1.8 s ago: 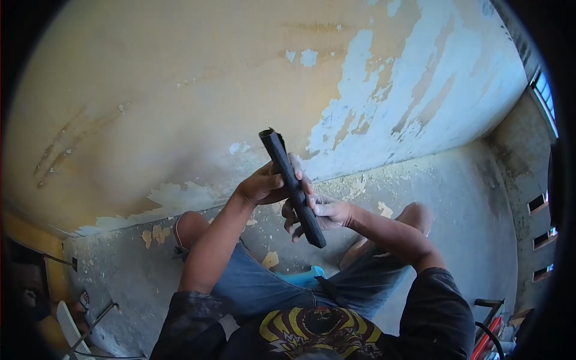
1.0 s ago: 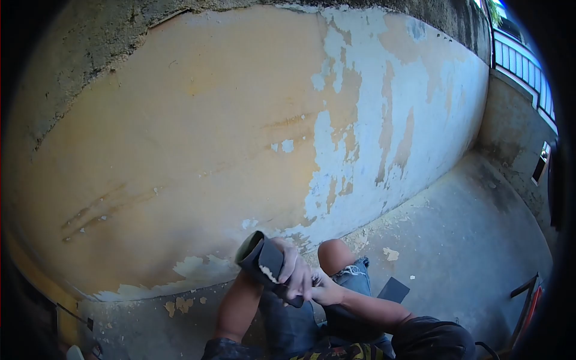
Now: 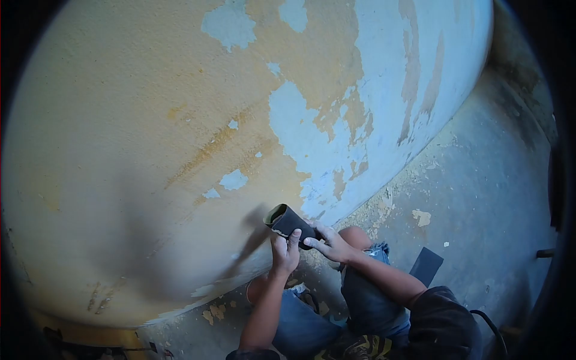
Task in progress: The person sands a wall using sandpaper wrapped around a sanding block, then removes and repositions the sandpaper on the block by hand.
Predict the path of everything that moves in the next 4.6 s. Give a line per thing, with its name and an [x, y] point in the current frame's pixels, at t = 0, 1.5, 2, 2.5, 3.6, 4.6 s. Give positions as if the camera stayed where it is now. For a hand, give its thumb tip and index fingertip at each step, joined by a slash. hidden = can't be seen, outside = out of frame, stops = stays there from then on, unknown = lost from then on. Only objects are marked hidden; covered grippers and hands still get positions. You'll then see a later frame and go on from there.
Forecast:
folded black sandpaper (sanding block): [292, 227] [293, 189] [319, 214] [309, 192] [318, 192] [295, 190]
left hand: [298, 228]/[303, 223] [224, 257]/[226, 251] [230, 244]/[187, 239] stops
right hand: [306, 241]/[302, 223] [309, 210]/[306, 198] [325, 226]/[321, 220] [324, 211]/[321, 205] [329, 210]/[324, 204] [316, 212]/[311, 200]

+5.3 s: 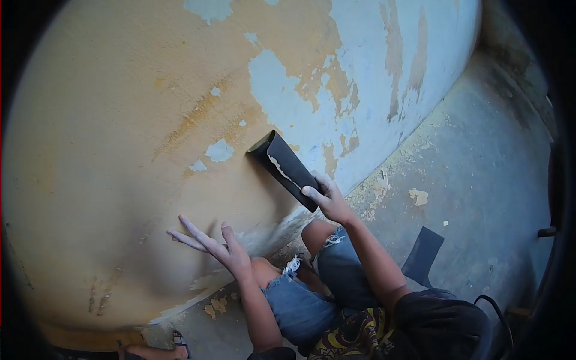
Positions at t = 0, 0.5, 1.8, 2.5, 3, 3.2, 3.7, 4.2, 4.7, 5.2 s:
folded black sandpaper (sanding block): [287, 170] [294, 192] [220, 97] [264, 130] [218, 63] [268, 137] [209, 48] [263, 96] [280, 91] outside
right hand: [303, 188]/[298, 182] [309, 208]/[305, 204] [237, 131]/[238, 133] [273, 158]/[273, 162] [236, 94]/[240, 101] [279, 162]/[279, 165] [228, 80]/[232, 98] [281, 127]/[281, 138] [297, 119]/[296, 131] outside/[270, 22]

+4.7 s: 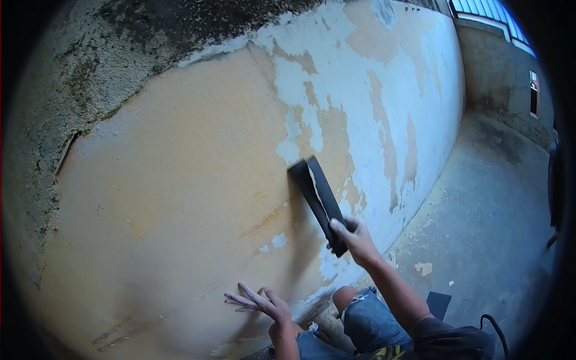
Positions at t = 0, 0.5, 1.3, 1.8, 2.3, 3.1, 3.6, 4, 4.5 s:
folded black sandpaper (sanding block): [320, 204] [308, 137] [302, 115] [331, 182] [318, 116] [322, 97] [345, 166] [350, 173] [350, 117]
right hand: [331, 222]/[329, 228] [326, 155]/[321, 168] [316, 132]/[313, 145] [339, 196]/[334, 202] [331, 133]/[328, 149] [333, 113]/[330, 129] [350, 179]/[347, 188] [358, 179]/[354, 190] [361, 131]/[357, 146]

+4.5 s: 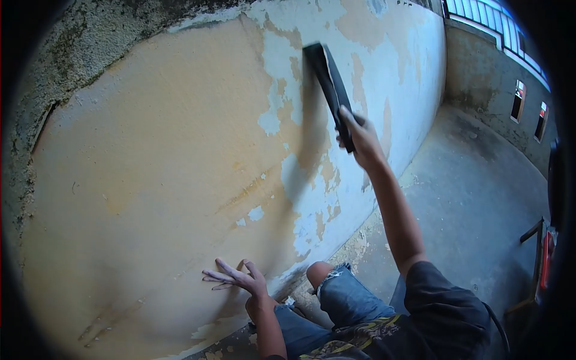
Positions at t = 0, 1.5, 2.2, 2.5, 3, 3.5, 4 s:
folded black sandpaper (sanding block): [332, 94] [315, 98] [317, 194] [316, 148] [320, 165] [317, 181] [317, 189]
right hand: [342, 109]/[337, 123] [324, 119]/[321, 130] [321, 198]/[318, 204] [321, 167]/[318, 174] [325, 182]/[322, 191] [320, 192]/[318, 200] [319, 190]/[316, 195]

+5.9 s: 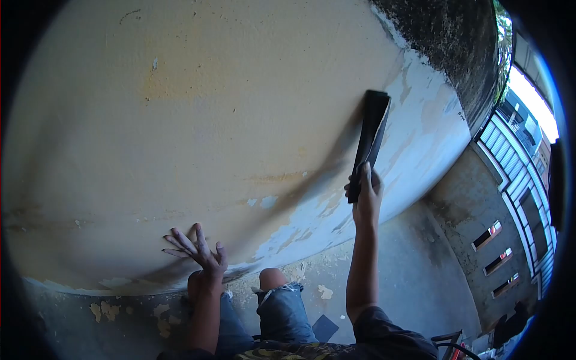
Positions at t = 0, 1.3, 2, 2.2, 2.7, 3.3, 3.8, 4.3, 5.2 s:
folded black sandpaper (sanding block): [369, 144] [345, 178] [351, 175] [362, 171] [361, 148] [355, 155] [334, 188] [314, 216] [309, 219]
right hand: [365, 163]/[356, 171] [346, 197]/[333, 204] [350, 191]/[338, 196] [364, 188]/[347, 194] [365, 171]/[347, 178] [358, 177]/[340, 182] [335, 206]/[322, 210] [313, 231]/[305, 233] [309, 234]/[301, 236]

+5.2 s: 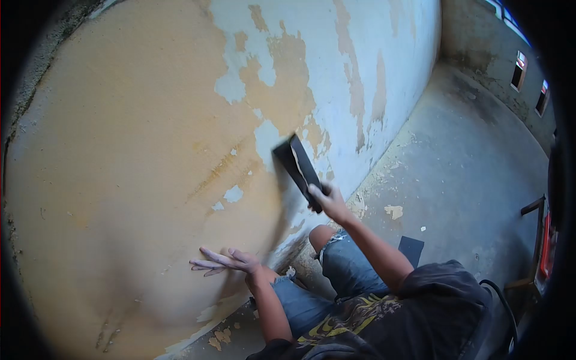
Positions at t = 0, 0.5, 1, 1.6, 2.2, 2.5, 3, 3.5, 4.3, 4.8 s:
folded black sandpaper (sanding block): [301, 171] [298, 185] [332, 212] [309, 255] [304, 251] [322, 258] [326, 253] [313, 255] [307, 267] [309, 268]
left hand: [229, 251]/[199, 250] [228, 250]/[199, 249] [247, 267]/[211, 269] [321, 263]/[319, 258] [309, 249]/[310, 250] [309, 260]/[318, 254] [324, 254]/[325, 251] [313, 262]/[314, 256] [313, 271]/[309, 255] [315, 269]/[310, 253]
right hand: [309, 187]/[306, 191] [306, 199]/[302, 202] [341, 229]/[336, 239] [332, 260]/[315, 275] [322, 259]/[319, 251] [336, 250]/[330, 256] [334, 261]/[335, 257] [325, 265]/[329, 253] [325, 274]/[340, 263] [328, 285]/[323, 276]

